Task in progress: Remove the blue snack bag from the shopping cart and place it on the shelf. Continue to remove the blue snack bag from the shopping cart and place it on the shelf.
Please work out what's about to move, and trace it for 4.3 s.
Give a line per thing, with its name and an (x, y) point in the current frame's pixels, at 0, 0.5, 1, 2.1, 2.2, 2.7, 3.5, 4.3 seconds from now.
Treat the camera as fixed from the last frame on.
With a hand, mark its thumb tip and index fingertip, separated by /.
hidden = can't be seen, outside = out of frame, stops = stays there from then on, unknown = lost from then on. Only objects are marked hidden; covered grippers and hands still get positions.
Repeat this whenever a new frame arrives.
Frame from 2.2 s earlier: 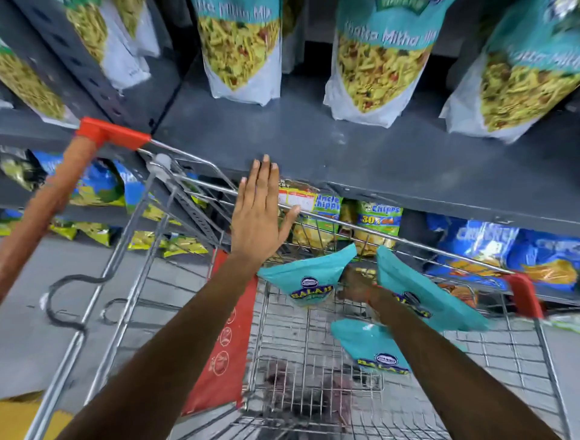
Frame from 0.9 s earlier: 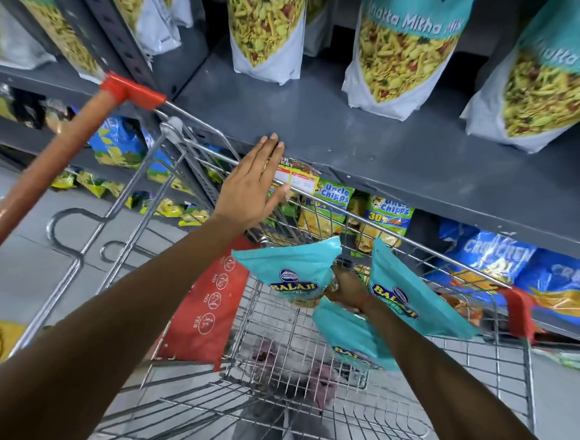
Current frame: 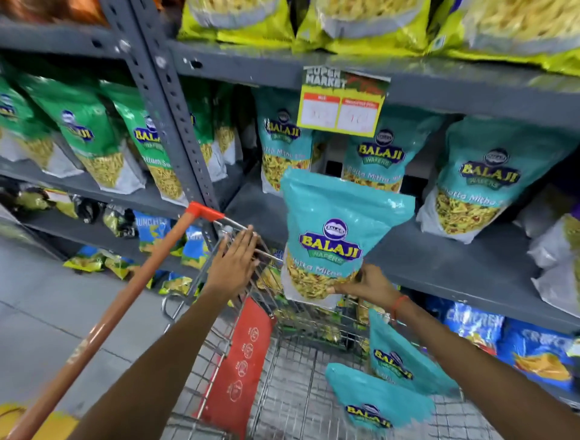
teal Balaji snack bag: (331, 236) (289, 189) (284, 185) stops
teal Balaji snack bag: (399, 361) (399, 361) (399, 361) hidden hidden (394, 352) (448, 314) (399, 187)
left hand: (256, 257)/(248, 240) (249, 264)/(244, 246) (273, 257)/(267, 232) (369, 285)/(362, 255) (369, 284)/(362, 255) (369, 284)/(361, 256) (351, 271)/(348, 245) (348, 276)/(343, 241)
right hand: (331, 292)/(333, 278) (287, 237)/(295, 224) (295, 216)/(319, 194) unknown

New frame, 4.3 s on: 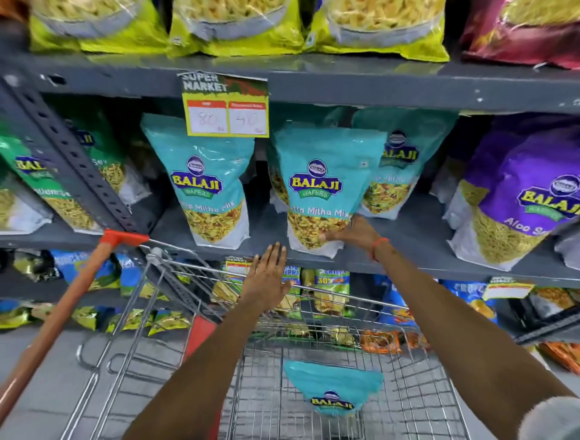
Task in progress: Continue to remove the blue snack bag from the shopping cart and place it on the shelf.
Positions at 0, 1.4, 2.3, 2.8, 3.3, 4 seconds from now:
teal Balaji snack bag: (333, 388) (334, 389) (408, 265) (410, 195) (420, 192) (415, 193)
left hand: (292, 278)/(282, 245) (300, 278)/(278, 253) (297, 281)/(279, 251) (296, 282)/(280, 251) (297, 283)/(280, 251) (236, 269)/(222, 242)
right hand: (321, 239)/(325, 213) (348, 432)/(346, 398) (383, 322)/(387, 292) (394, 252)/(401, 240) (409, 250)/(413, 225) (278, 262)/(284, 250)

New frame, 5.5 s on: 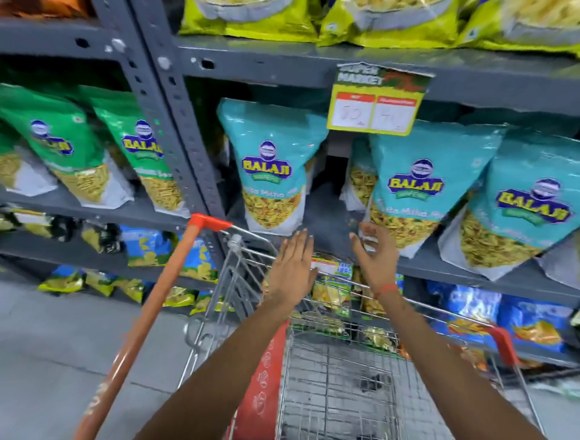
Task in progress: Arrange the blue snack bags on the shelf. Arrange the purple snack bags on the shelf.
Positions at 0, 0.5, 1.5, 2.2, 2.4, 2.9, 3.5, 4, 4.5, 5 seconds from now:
teal Balaji snack bag: (419, 186) (414, 185) (383, 184) stops
teal Balaji snack bag: (526, 205) (526, 205) (526, 205) (521, 204) (503, 200) (509, 201) (515, 201) stops
purple Balaji Aloo Sev bag: (565, 259) (565, 259) (565, 259) (565, 259) (565, 259) (565, 259) (565, 259) outside outside outside
left hand: (318, 265)/(309, 232) (325, 275)/(321, 237) (340, 267)/(328, 244) (424, 280)/(411, 248) (425, 280)/(412, 247) (425, 279)/(412, 247) (494, 282)/(482, 268) (560, 298)/(514, 259) (547, 294)/(518, 256) (547, 294)/(517, 256)
right hand: (353, 234)/(362, 226) (379, 237)/(433, 220) (408, 244)/(428, 233) (493, 265)/(522, 235) (483, 265)/(498, 231) (490, 262)/(485, 227) (553, 255)/(563, 241) outside outside outside

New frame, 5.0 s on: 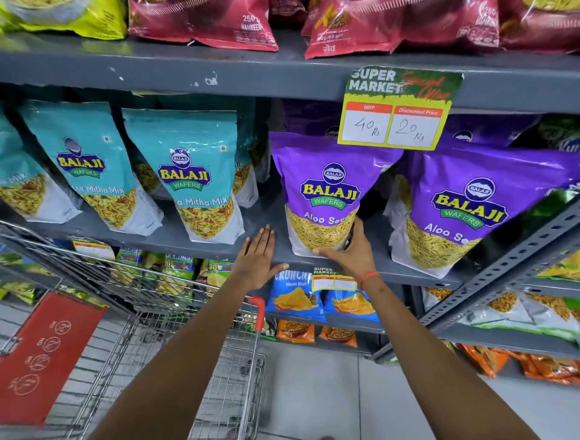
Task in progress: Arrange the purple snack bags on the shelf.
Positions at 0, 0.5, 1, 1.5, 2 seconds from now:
left hand: (286, 263)/(271, 230) (289, 251)/(274, 238) (383, 270)/(375, 255) (379, 270)/(367, 247) (381, 272)/(369, 245)
right hand: (314, 249)/(343, 216) (328, 247)/(361, 223) (416, 254)/(455, 242) (404, 231)/(477, 238) (417, 241)/(487, 244)

